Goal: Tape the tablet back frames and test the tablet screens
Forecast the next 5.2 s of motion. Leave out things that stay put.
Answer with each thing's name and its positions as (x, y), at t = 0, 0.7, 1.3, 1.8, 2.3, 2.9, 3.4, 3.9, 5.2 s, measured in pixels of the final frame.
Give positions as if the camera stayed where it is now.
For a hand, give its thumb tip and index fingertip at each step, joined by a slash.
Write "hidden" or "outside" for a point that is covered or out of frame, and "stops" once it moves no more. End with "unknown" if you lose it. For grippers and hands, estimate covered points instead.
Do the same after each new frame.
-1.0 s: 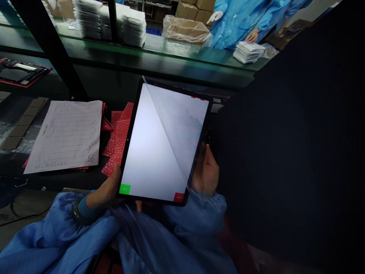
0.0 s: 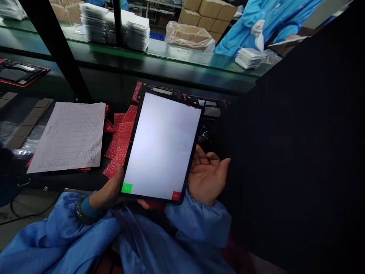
black tablet screen assembly: (162, 146) (159, 145) (154, 138) (154, 137) (153, 136) (153, 137) (155, 138) (159, 142) (151, 146)
clear protective film: (178, 146) (166, 155) (149, 207) (149, 208) (148, 204) (146, 202) (149, 189) (150, 187) (152, 153)
left hand: (122, 165)/(149, 175) (141, 185)/(148, 175) (141, 189)/(144, 178) (139, 193)/(139, 180) (139, 190)/(137, 179) (137, 188)/(137, 177) (139, 187)/(136, 178) (139, 189)/(142, 179) (138, 176)/(148, 168)
right hand: (233, 156)/(208, 156) (164, 157)/(151, 151) (135, 220)/(133, 223) (116, 231)/(121, 237) (113, 228)/(120, 232) (119, 224)/(123, 229) (125, 213)/(126, 213) (130, 222)/(133, 221) (161, 164)/(159, 154)

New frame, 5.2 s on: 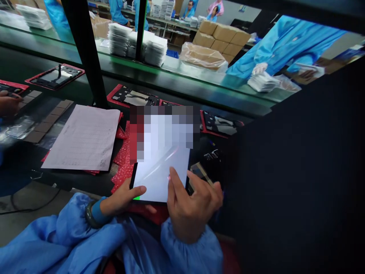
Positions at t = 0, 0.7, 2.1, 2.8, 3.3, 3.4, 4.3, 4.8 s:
black tablet screen assembly: (163, 158) (160, 154) (160, 150) (149, 150) (153, 153) (155, 153) (153, 162) (151, 168)
left hand: (148, 187)/(157, 180) (125, 168)/(155, 175) (124, 169)/(154, 174) (124, 171)/(145, 173) (132, 170)/(153, 178) (133, 171)/(153, 178) (146, 182)/(151, 174) (148, 175)/(153, 160)
right hand: (172, 178)/(172, 168) (150, 202)/(149, 189) (134, 224)/(135, 196) (186, 181)/(187, 173) (181, 181)/(186, 171) (181, 181)/(186, 171) unknown

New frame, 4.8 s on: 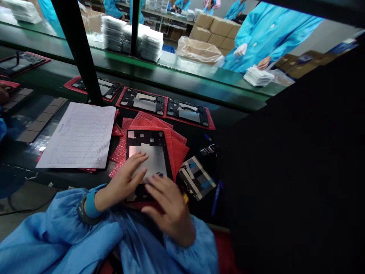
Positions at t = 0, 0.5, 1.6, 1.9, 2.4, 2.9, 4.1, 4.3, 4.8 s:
blue ballpoint pen: (217, 197) (217, 197) (220, 186) (228, 192) (205, 206) (187, 199) hidden hidden hidden
left hand: (144, 170)/(149, 156) (168, 186)/(168, 187) (159, 163)/(163, 162) (156, 160)/(159, 161) (156, 172)/(163, 160) (158, 173)/(162, 162) (159, 174)/(163, 163) (159, 173)/(164, 163) (155, 167)/(160, 158)
right hand: (148, 200)/(150, 181) (177, 201)/(176, 204) (212, 190)/(214, 186) (225, 191)/(226, 182) (193, 183)/(189, 184) (174, 180)/(169, 189) (168, 154)/(171, 158) (164, 153)/(169, 158) (159, 151)/(168, 135)

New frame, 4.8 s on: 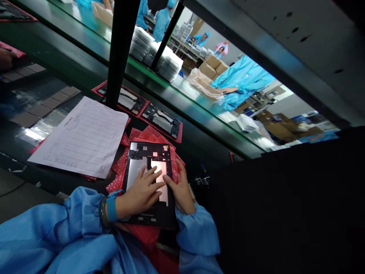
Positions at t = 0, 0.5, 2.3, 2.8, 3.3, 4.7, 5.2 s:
black tablet screen assembly: (150, 183) (171, 184) (208, 141) (175, 128) stops
white printed paper form: (83, 138) (83, 138) (83, 138) (65, 133) (81, 140) (96, 141) (88, 135)
red bubble wrap sheet: (151, 187) (169, 188) (207, 142) (173, 129) stops
left hand: (158, 190)/(165, 182) (151, 167)/(156, 163) (226, 147)/(222, 142) (110, 159)/(108, 135) (107, 160)/(102, 146) (104, 170)/(110, 156) (106, 183)/(103, 177)
right hand: (165, 174)/(176, 159) (190, 176)/(201, 158) unknown

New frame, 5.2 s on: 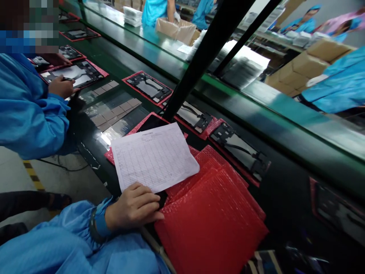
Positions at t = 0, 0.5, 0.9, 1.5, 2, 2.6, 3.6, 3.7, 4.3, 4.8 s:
white printed paper form: (153, 158) (155, 159) (154, 157) (154, 155) (153, 154) (157, 153) (160, 155) (160, 155) (158, 158) (147, 166)
blue ballpoint pen: hidden hidden (187, 176) (176, 162) (176, 161) (176, 161) (177, 163) (177, 163) (183, 169) (190, 176)
left hand: (162, 214)/(160, 206) (150, 196)/(151, 185) (149, 196)/(151, 185) (149, 196)/(150, 184) (150, 197)/(149, 183) (137, 177)/(137, 170) (146, 173)/(153, 167) (148, 172)/(154, 166) (152, 173)/(157, 163) (145, 183)/(149, 171)

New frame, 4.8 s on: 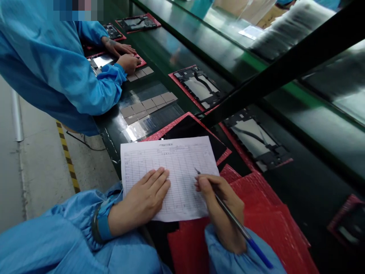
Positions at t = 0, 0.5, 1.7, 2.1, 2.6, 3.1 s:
blue ballpoint pen: (233, 218) (219, 187) (218, 179) (224, 179) (225, 180) (227, 179)
left hand: (162, 194)/(170, 182) (169, 199)/(167, 182) (170, 194)/(170, 192) (170, 193)/(171, 191) (183, 193)/(182, 182) (162, 198)/(160, 183)
right hand: (202, 178)/(199, 181) (192, 155)/(184, 159) (196, 156)/(190, 169) (198, 156)/(191, 168) (199, 155)/(192, 167) (202, 155)/(193, 166)

